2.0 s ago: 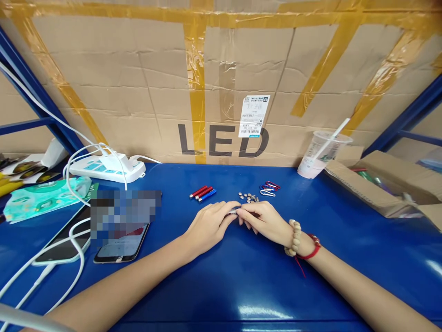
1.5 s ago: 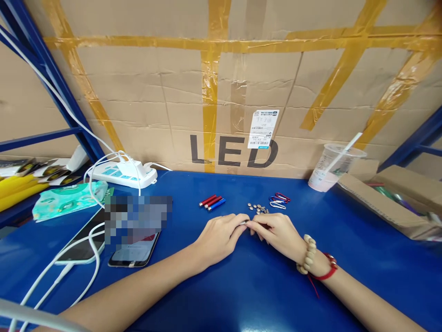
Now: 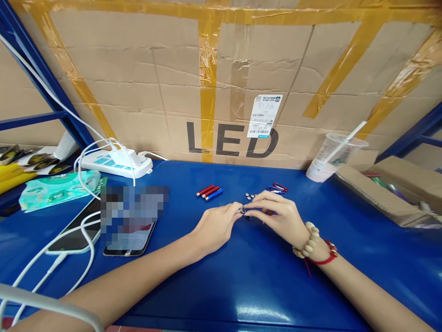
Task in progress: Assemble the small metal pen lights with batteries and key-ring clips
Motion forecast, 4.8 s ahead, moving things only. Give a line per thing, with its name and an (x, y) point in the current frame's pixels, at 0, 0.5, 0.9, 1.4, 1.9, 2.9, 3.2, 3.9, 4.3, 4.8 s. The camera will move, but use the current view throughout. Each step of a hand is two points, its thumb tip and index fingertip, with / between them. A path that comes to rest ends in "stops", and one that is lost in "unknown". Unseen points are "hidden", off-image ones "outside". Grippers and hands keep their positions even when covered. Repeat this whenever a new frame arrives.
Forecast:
silver end cap with ring: (243, 210) (245, 214) (245, 214) (245, 210) (247, 216) (246, 217) (247, 214) (247, 219) (246, 215) (248, 213)
right hand: (250, 211)/(245, 208) (251, 211)/(248, 212) (250, 211)/(247, 213) (252, 211)/(247, 208) (253, 214)/(249, 214) (246, 219)/(248, 218) (250, 215)/(250, 214) (250, 219)/(249, 224) (248, 213)/(251, 227) (254, 210)/(250, 217)

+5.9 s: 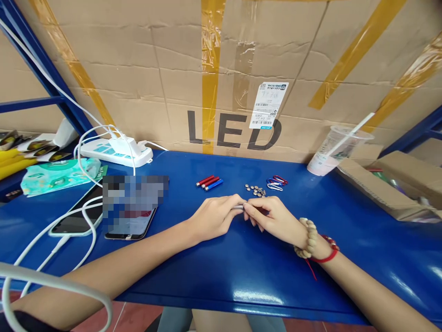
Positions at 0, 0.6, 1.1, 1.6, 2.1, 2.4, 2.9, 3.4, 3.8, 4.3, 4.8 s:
left hand: (241, 209)/(246, 209) (238, 202)/(241, 199) (239, 203)/(242, 201) (239, 207)/(242, 206) stops
right hand: (243, 206)/(247, 221) (250, 203)/(245, 197) (252, 203)/(247, 201) (254, 201)/(247, 203) (253, 201)/(247, 203) (253, 202)/(248, 204) (252, 201)/(247, 201) (249, 203)/(247, 202) (250, 201)/(247, 200) (252, 201)/(247, 202) (250, 203)/(245, 205)

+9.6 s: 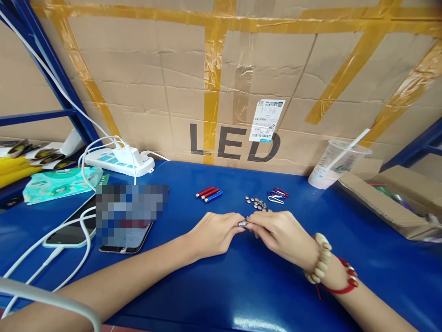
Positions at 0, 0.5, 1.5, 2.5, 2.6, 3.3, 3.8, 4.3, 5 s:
silver pen light: (242, 224) (241, 219) (238, 214) (233, 209) (233, 210) (231, 210) (237, 214) (237, 214) (236, 217)
silver end cap with ring: (247, 224) (247, 219) (243, 214) (238, 210) (238, 210) (236, 209) (242, 215) (243, 214) (240, 218)
left hand: (240, 226)/(241, 230) (242, 222)/(244, 222) (238, 214)/(241, 215) (234, 212)/(239, 213) (234, 211)/(238, 213) (231, 210)/(234, 215) (237, 218)/(243, 218) (237, 217)/(244, 216) (236, 221)/(238, 222)
right hand: (249, 221)/(254, 236) (246, 215)/(252, 234) (252, 210)/(248, 206) (249, 207)/(249, 204) (252, 203)/(251, 203) (239, 209)/(235, 206) (250, 217)/(241, 217) (252, 213)/(243, 213) (240, 214)/(244, 219)

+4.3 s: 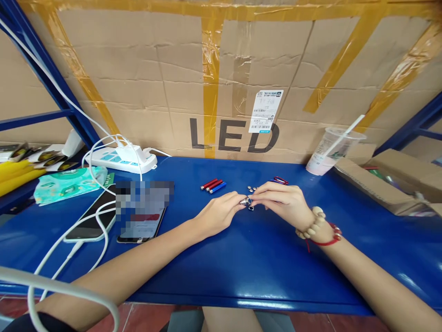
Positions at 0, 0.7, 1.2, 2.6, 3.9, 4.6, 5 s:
silver pen light: (243, 202) (242, 205) (242, 205) (244, 208) (241, 204) (233, 195) (239, 213)
silver end cap with ring: (249, 201) (246, 205) (246, 204) (248, 208) (247, 203) (240, 189) (250, 207)
left hand: (243, 204)/(249, 203) (242, 208)/(244, 209) (243, 207)/(246, 207) (245, 211)/(247, 213) (248, 206)/(248, 207) (241, 195)/(237, 196) (247, 213)/(243, 215)
right hand: (258, 199)/(249, 201) (246, 202)/(249, 206) (245, 202)/(248, 207) (251, 206)/(254, 214) (250, 201)/(255, 211) (280, 172)/(280, 171) (280, 189)/(277, 190)

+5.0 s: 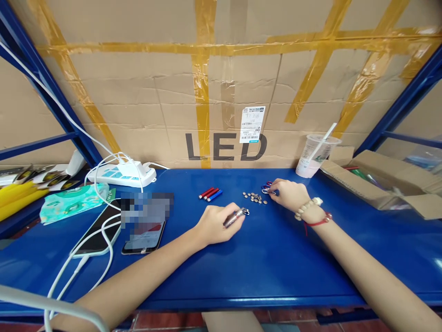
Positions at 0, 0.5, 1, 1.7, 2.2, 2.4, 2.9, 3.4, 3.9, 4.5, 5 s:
silver pen light: (234, 218) (221, 197) (223, 200) (229, 204) (230, 203) (233, 206) (230, 204) (226, 205) (223, 204) (219, 206) (219, 206)
silver end cap with ring: (244, 211) (224, 191) (226, 192) (233, 198) (235, 196) (239, 201) (235, 198) (231, 202) (228, 203) (224, 203) (224, 203)
silver carabiner clip: (269, 191) (249, 193) (236, 206) (240, 212) (248, 194) (246, 196) (242, 196) (237, 203) (231, 202) stops
left hand: (242, 217)/(238, 219) (226, 196)/(227, 202) (231, 199)/(227, 202) (236, 203)/(233, 208) (236, 201)/(236, 205) (239, 206)/(240, 206) (236, 202)/(237, 203) (228, 206)/(228, 204) (221, 202)/(224, 197) (216, 192)/(220, 193) (217, 198)/(217, 194)
right hand: (272, 193)/(269, 194) (247, 197)/(245, 195) (239, 208)/(234, 202) (238, 213)/(239, 215) (250, 195)/(241, 192) (248, 198)/(239, 193) (245, 200)/(238, 194) (245, 200)/(237, 194) (253, 193)/(250, 193) (252, 201)/(250, 202) (251, 203)/(248, 203)

